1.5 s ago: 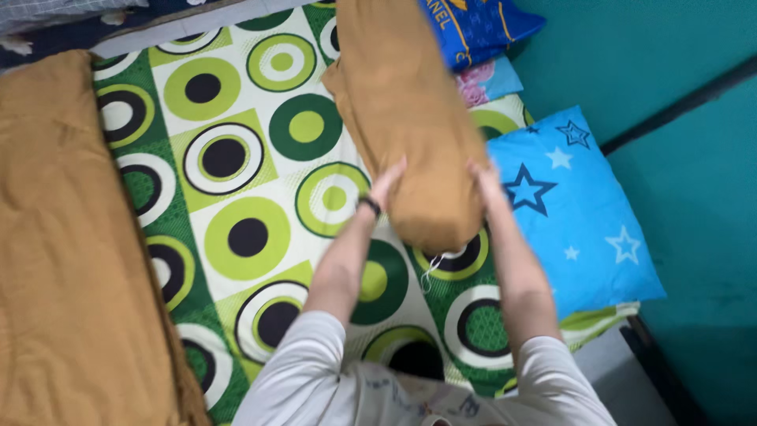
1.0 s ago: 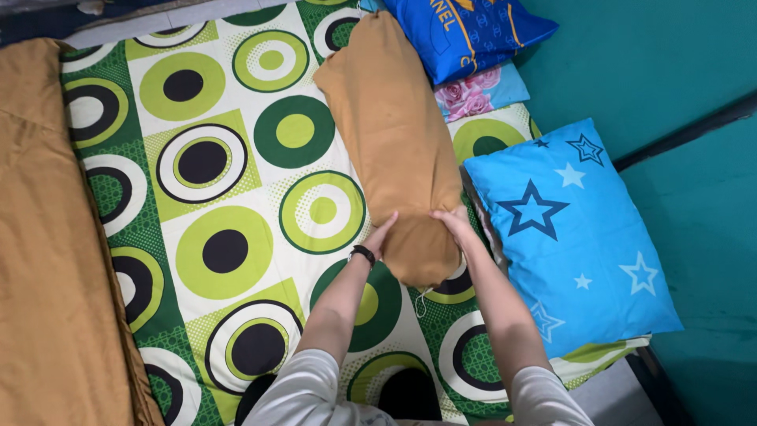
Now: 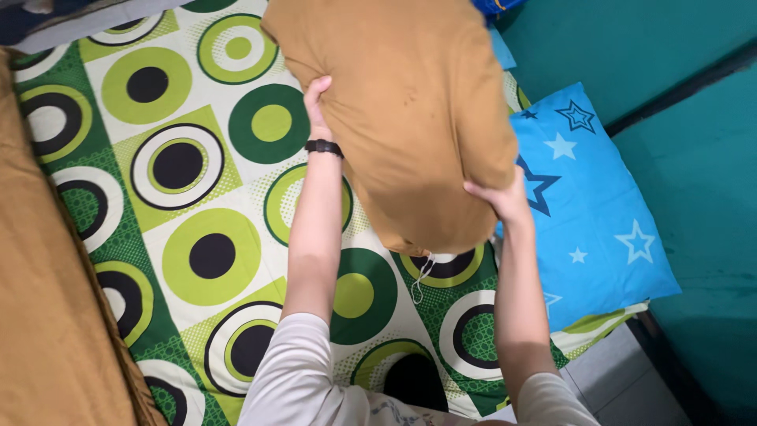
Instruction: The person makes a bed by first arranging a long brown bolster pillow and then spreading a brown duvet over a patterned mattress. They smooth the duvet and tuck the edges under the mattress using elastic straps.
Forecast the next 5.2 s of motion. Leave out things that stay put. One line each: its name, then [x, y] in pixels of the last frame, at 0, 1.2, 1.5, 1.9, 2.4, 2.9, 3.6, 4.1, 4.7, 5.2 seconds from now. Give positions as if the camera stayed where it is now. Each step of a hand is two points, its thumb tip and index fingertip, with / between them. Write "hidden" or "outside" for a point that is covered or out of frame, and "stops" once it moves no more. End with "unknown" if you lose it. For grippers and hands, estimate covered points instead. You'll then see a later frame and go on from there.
long brown bolster pillow: [402, 95] [365, 126] [322, 206] [334, 213] [323, 214] [334, 220] [429, 94] [419, 118] [418, 112] [426, 122]
left hand: [325, 81]/[341, 68] [344, 189]/[355, 192] [258, 248]/[266, 253] [276, 247]/[273, 239] [267, 227]/[261, 219] [274, 225]/[288, 228] [378, 115]/[355, 89] [348, 235]/[309, 208] [349, 256]/[304, 234] [351, 259]/[307, 236]
right hand: [465, 187]/[481, 153] [410, 214]/[405, 214] [313, 325]/[313, 331] [375, 243]/[371, 241] [369, 192]/[362, 193] [366, 208]/[371, 200] [443, 129]/[443, 128] [425, 157]/[431, 160] [401, 140]/[393, 136] [399, 157]/[403, 157]

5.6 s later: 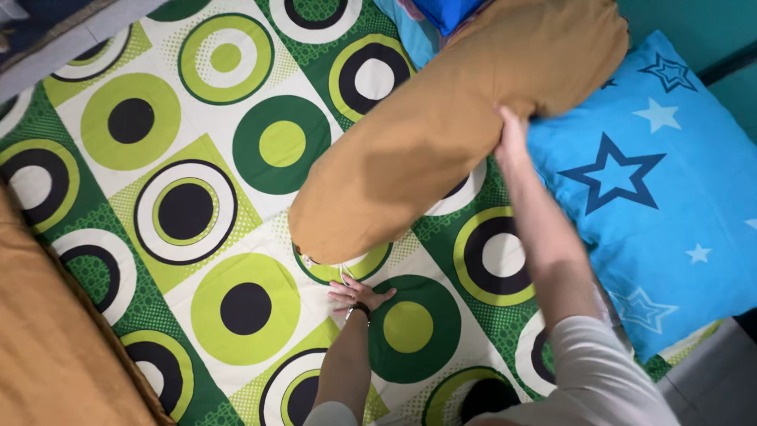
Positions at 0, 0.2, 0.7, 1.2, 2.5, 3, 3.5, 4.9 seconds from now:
long brown bolster pillow: [452, 118] [443, 97] [460, 109] [430, 114] [383, 174] [349, 217] [348, 219] [377, 267]
left hand: [395, 287]/[340, 269] [396, 287]/[342, 271] [396, 281]/[344, 264] [317, 211]/[307, 208] [286, 320]/[294, 324] [241, 367]/[226, 383] [240, 281]/[246, 274] [307, 394]/[316, 386]
right hand: [496, 101]/[502, 88] [505, 57]/[518, 44] [435, 179]/[444, 170] [407, 193]/[405, 197] [315, 317]/[308, 308] [381, 235]/[381, 229] [403, 162]/[415, 158] [476, 229]/[471, 216]

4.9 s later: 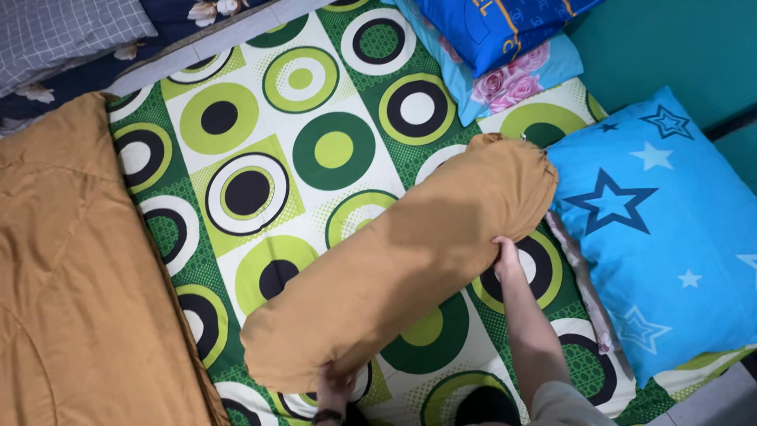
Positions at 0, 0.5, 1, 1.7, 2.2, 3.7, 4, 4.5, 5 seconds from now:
long brown bolster pillow: [400, 258] [400, 253] [402, 246] [393, 281] [387, 286] [384, 250] [455, 158] [472, 135] [480, 139]
left hand: [323, 360]/[331, 358] [332, 348]/[332, 335] [337, 348]/[337, 339] [285, 326]/[284, 323] [286, 322]/[287, 318] [296, 275]/[300, 255] [316, 109]/[338, 95] [491, 161]/[463, 133] [455, 112]/[426, 122]
right hand: [493, 236]/[490, 226] [496, 223]/[493, 222] [504, 199]/[506, 201] [512, 333]/[514, 326] [538, 239]/[559, 227] [586, 302]/[563, 294] [611, 270]/[589, 252] [554, 232]/[582, 228] [504, 195]/[536, 163]

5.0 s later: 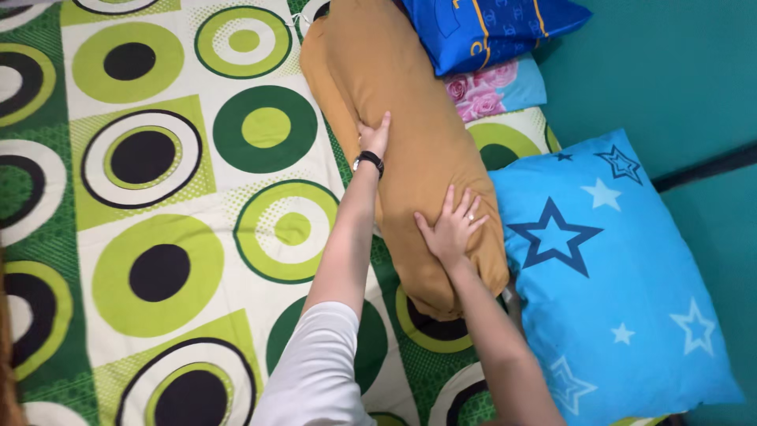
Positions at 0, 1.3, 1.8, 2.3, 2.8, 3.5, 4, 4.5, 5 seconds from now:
long brown bolster pillow: [405, 148] [408, 138] [421, 140] [424, 133] [438, 140] [424, 140] [421, 149] [444, 145] [444, 145]
left hand: [386, 114]/[356, 118] [413, 247]/[417, 215] [410, 256]/[394, 215] [406, 263]/[398, 225] [405, 263]/[395, 223] [425, 240]/[416, 217] [423, 256]/[423, 250] [254, 352]/[253, 329] outside/[138, 408]
right hand: [415, 214]/[452, 186] [430, 202]/[455, 172] [356, 167]/[342, 149] [347, 139]/[341, 123] [352, 106]/[350, 87] [412, 184]/[430, 154] [470, 236]/[496, 222] [372, 345]/[374, 316] [381, 331]/[397, 309]

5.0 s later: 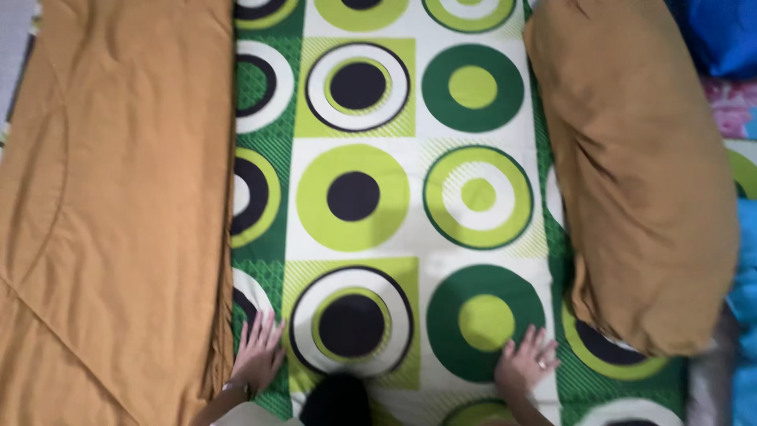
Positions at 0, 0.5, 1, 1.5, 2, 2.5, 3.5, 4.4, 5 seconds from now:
left hand: [286, 348]/[284, 321] [281, 343]/[280, 321] [271, 341]/[274, 313] [269, 339]/[273, 310] [273, 329]/[279, 299] [275, 316]/[279, 288] [278, 306]/[283, 277] [274, 301]/[277, 274] [291, 269]/[292, 251]
right hand: [510, 338]/[535, 322] [507, 327]/[532, 311] [514, 328]/[538, 313] [515, 327]/[539, 312] [514, 308]/[538, 293] [535, 330]/[564, 323] [617, 396]/[642, 420] [346, 242]/[354, 227] [583, 365]/[615, 370]

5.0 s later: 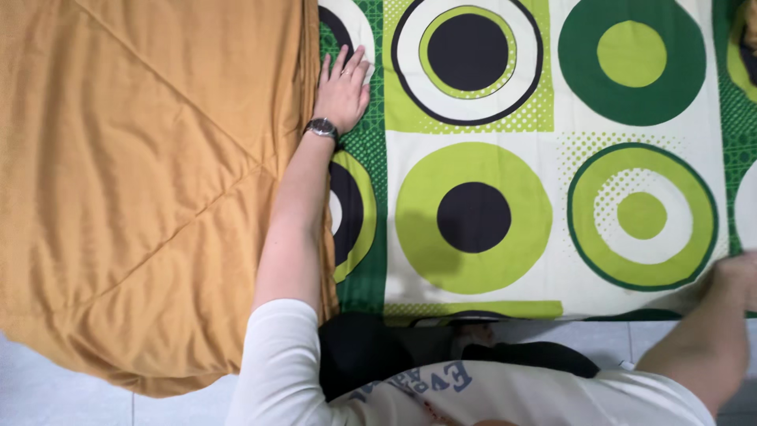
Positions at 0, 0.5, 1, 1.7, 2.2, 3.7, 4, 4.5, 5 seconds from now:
left hand: [363, 85]/[363, 59] [403, 70]/[400, 40] [440, 126]/[444, 89] [382, 74]/[390, 43] [385, 96]/[380, 63] [453, 183]/[469, 155] [421, 188]/[420, 183] [412, 112]/[402, 110] [390, 97]/[386, 61]
right hand: [706, 220]/[742, 227] [370, 232]/[367, 220] [455, 149]/[454, 118] [359, 255]/[340, 241] [386, 264]/[364, 235] [452, 66]/[465, 24] [376, 93]/[370, 45] [358, 282]/[330, 262] [361, 312]/[335, 304]

